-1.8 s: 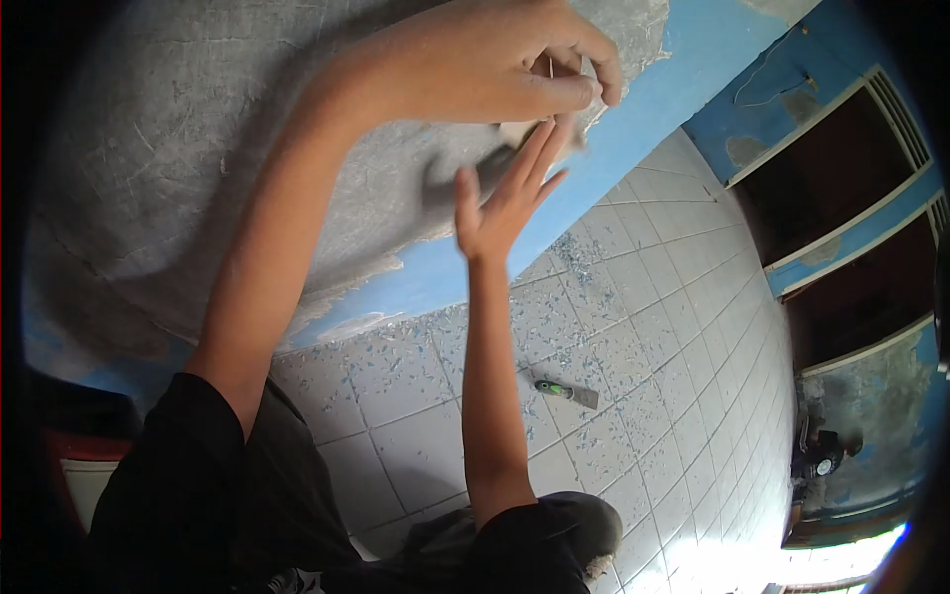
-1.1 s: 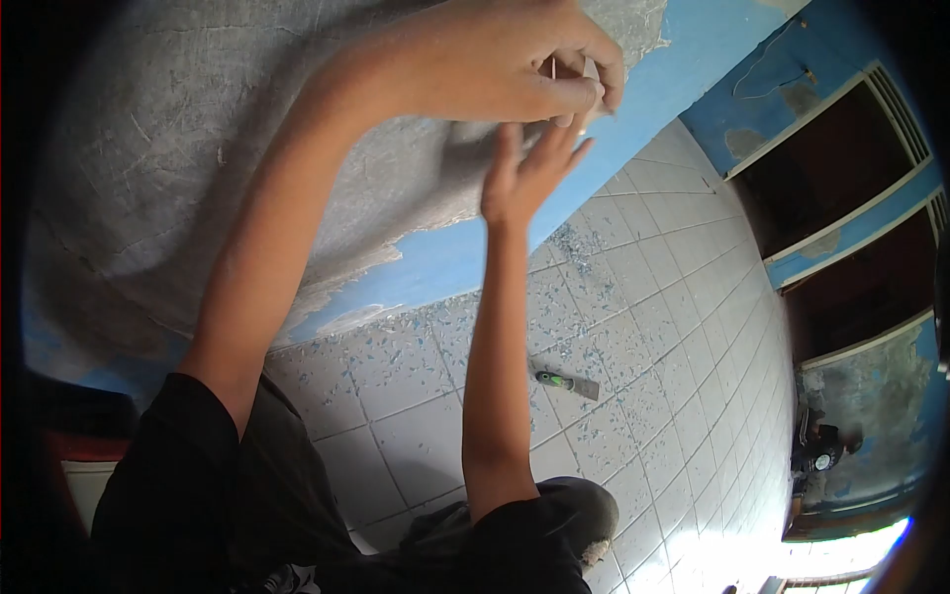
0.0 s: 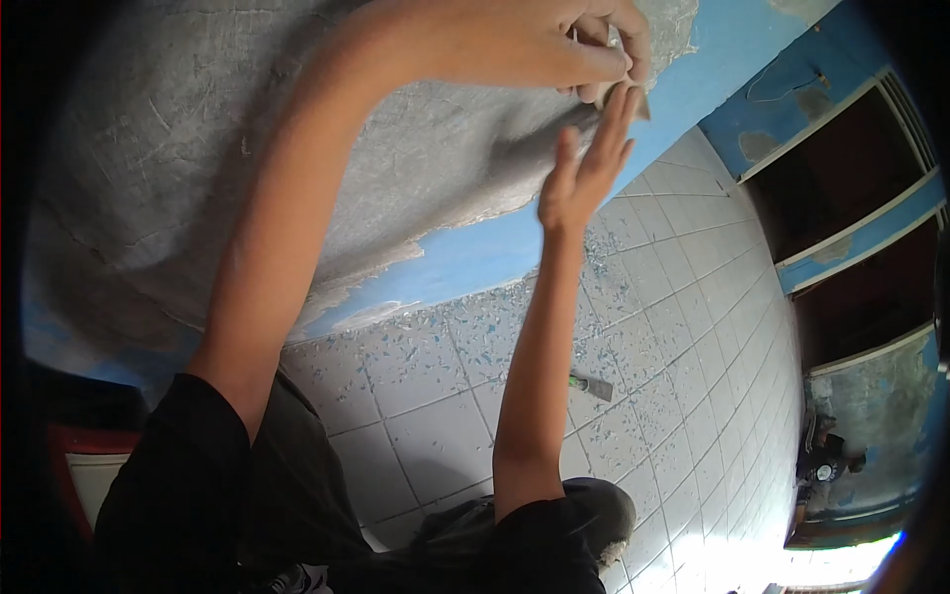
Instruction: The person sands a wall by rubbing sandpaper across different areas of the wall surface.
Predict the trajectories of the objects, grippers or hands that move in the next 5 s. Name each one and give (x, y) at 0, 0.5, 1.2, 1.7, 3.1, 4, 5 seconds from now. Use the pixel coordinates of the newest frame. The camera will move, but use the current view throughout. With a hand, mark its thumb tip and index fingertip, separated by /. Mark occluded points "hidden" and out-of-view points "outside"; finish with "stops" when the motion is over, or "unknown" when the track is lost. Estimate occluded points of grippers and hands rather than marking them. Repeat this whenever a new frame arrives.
folded piece of sandpaper: (626, 101) (601, 101) (531, 142) hidden (452, 211) (507, 175) (621, 85)
left hand: (618, 78)/(630, 79) (599, 63)/(614, 63) (624, 94)/(629, 97) (628, 86)/(636, 88) (608, 69)/(623, 69) (593, 71)/(610, 72) (606, 1)/(637, 8)
right hand: (518, 136)/(612, 95) (499, 137)/(601, 104) (445, 174)/(540, 135) unknown

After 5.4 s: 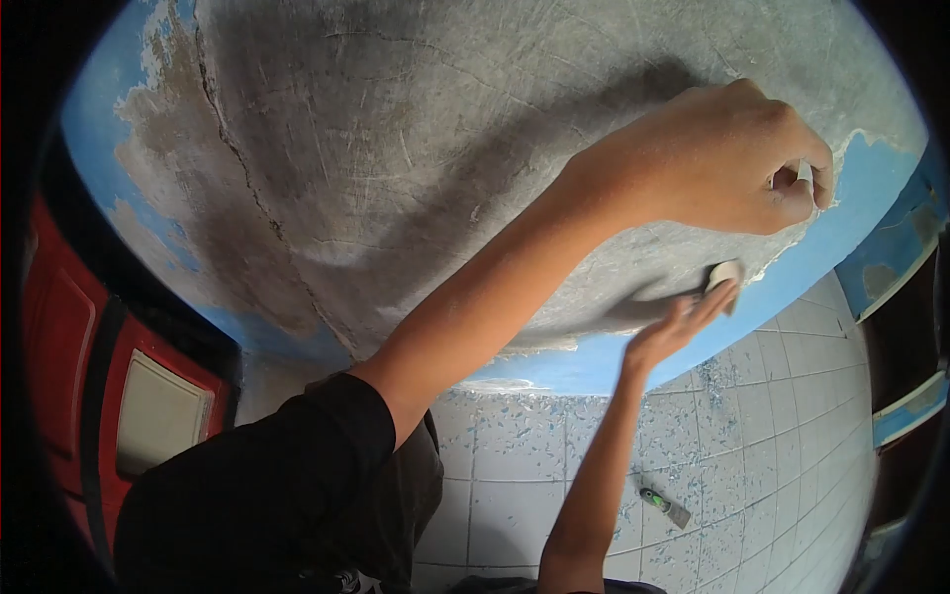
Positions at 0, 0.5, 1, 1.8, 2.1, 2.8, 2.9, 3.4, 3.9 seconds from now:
folded piece of sandpaper: (724, 281) (738, 276) (704, 277) (584, 323) (689, 330) (617, 328) (663, 328) (697, 322) (721, 310)
left hand: (793, 198)/(809, 201) (792, 217)/(804, 216) (795, 201)/(811, 212) (812, 218)/(825, 218) (800, 231)/(813, 233) (797, 249)/(806, 253) (794, 249)/(804, 253) (786, 247)/(799, 249) (796, 228)/(810, 234)
right hand: (672, 295)/(727, 287) (698, 285)/(742, 277) (656, 273)/(709, 276) (543, 321)/(616, 321) (665, 305)/(683, 327) (586, 306)/(636, 323) (630, 308)/(665, 326) (670, 304)/(697, 317) (699, 302)/(721, 308)

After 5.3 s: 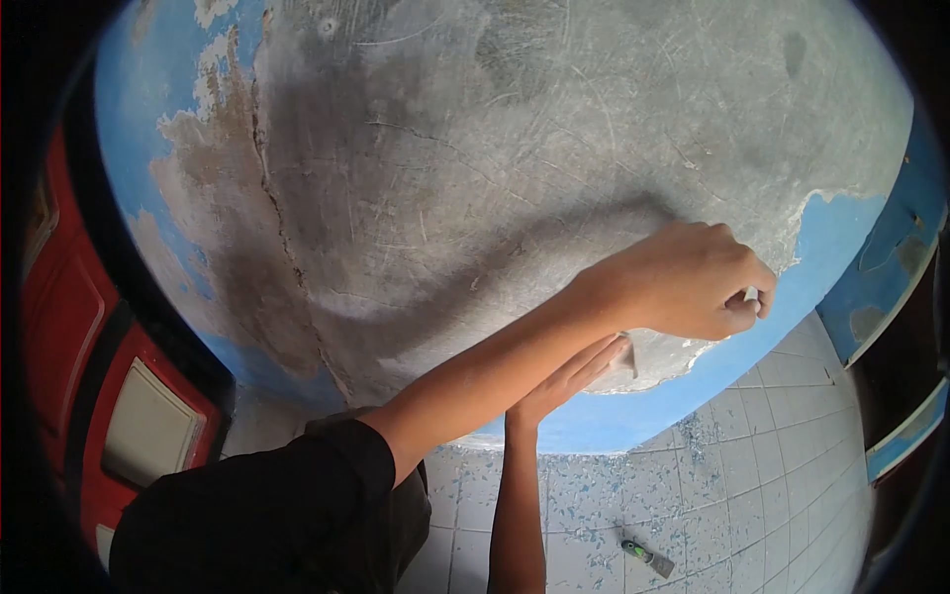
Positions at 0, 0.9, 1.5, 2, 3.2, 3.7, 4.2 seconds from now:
folded piece of sandpaper: (623, 353) (660, 300) (444, 325) (546, 280) (553, 296) (593, 305) (619, 312)
left hand: (737, 309)/(749, 311) (634, 327)/(675, 267) (459, 350)/(458, 302) (520, 313)/(553, 257) (582, 530)/(571, 531) (586, 527)/(579, 541) (584, 528)/(576, 533)
right hand: (551, 344)/(614, 331) (663, 356)/(677, 342) (509, 338)/(522, 307) (499, 339)/(520, 307) (577, 295)/(562, 308) (597, 299)/(587, 311) (614, 304)/(603, 317)

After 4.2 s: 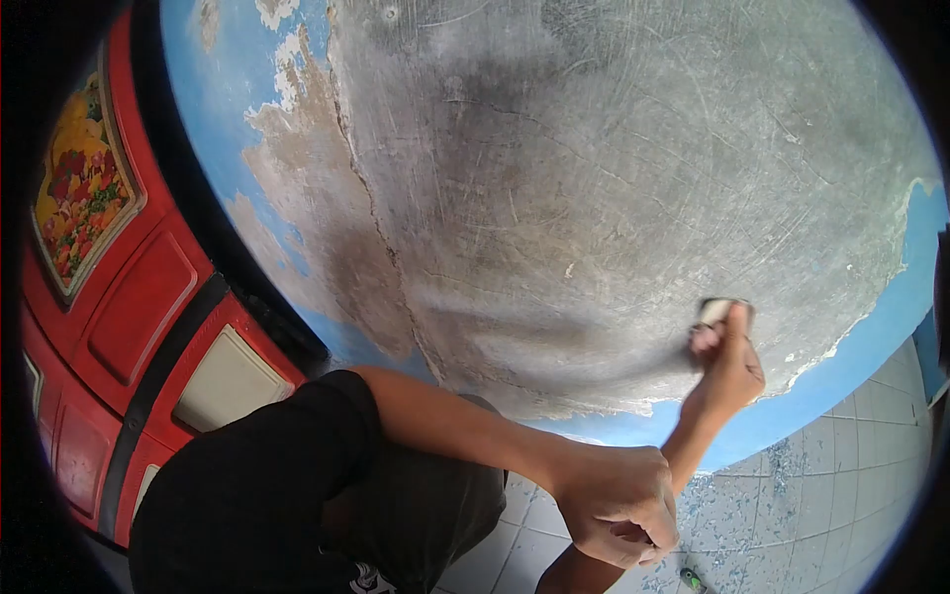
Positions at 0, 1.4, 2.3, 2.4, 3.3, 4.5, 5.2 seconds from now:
folded piece of sandpaper: (721, 313) (580, 350) (625, 359) (581, 363) (664, 381) (664, 374) (611, 362)
left hand: (637, 554)/(628, 557) (611, 592)/(611, 578) (610, 576)/(612, 565) (615, 581)/(616, 569) (560, 560)/(566, 544) (533, 585)/(556, 565) (557, 576)/(569, 560)
right hand: (717, 304)/(705, 317) (564, 353)/(573, 358) (596, 354)/(615, 371) (556, 360)/(581, 375) (652, 378)/(653, 384) (648, 370)/(653, 376) (605, 365)/(613, 373)

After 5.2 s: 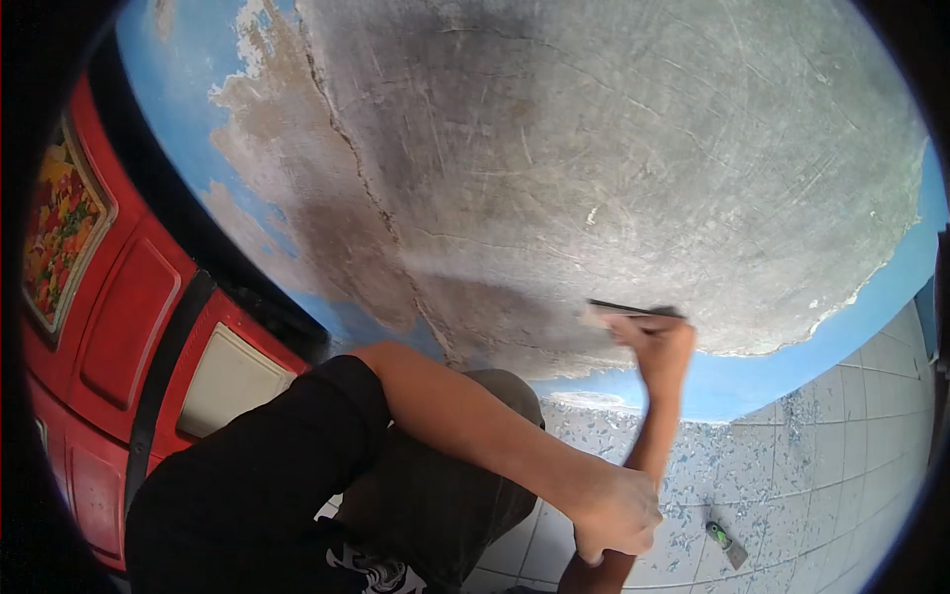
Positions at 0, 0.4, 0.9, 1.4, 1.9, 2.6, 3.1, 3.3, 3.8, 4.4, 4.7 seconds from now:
folded piece of sandpaper: (632, 315) (688, 331) (696, 334) (648, 339) (648, 368) (558, 354) (564, 357) (624, 361) (572, 359) (586, 358) (601, 360)
left hand: (600, 549)/(610, 531) (594, 533)/(604, 516) (588, 532)/(597, 515) (589, 530)/(596, 517) (552, 538)/(565, 519) (582, 514)/(593, 499) (592, 520)/(601, 508) (589, 517)/(598, 505) (607, 535)/(620, 519) (591, 522)/(601, 505) (553, 486)/(558, 471)
right hand: (626, 318)/(635, 326) (676, 333)/(682, 337) (686, 334)/(690, 337) (639, 342)/(652, 354) (636, 372)/(645, 380) (558, 359)/(572, 363) (595, 367)/(608, 368) (608, 366)/(620, 367) (570, 361)/(583, 367) (586, 364)/(598, 364) (600, 367)/(607, 368)

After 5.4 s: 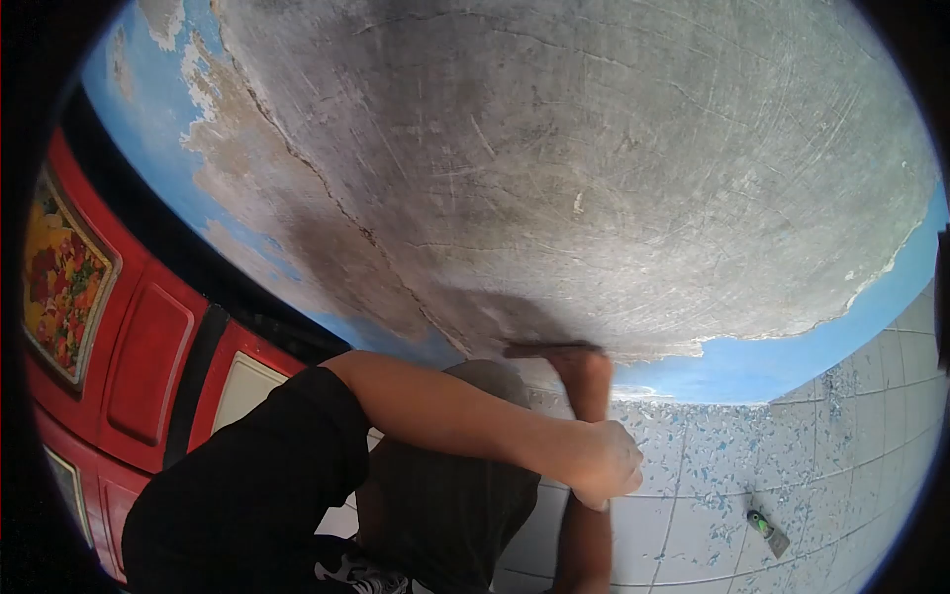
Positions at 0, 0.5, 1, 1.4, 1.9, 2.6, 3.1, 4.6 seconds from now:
folded piece of sandpaper: (549, 352) (617, 359) (661, 361) (577, 354) (804, 335) (824, 301) (760, 249) (858, 282)
left hand: (590, 498)/(596, 476) (586, 512)/(597, 492) (590, 507)/(598, 484) (606, 522)/(618, 501) (646, 553)/(643, 530) (629, 545)/(629, 522) (599, 526)/(601, 499) (604, 500)/(599, 471)
right hand: (549, 356)/(564, 357) (622, 366)/(629, 367) (657, 363)/(662, 370) (571, 343)/(591, 365) (798, 326)/(813, 325) (781, 284)/(840, 278) (693, 271)/(784, 229) (786, 276)/(863, 247)

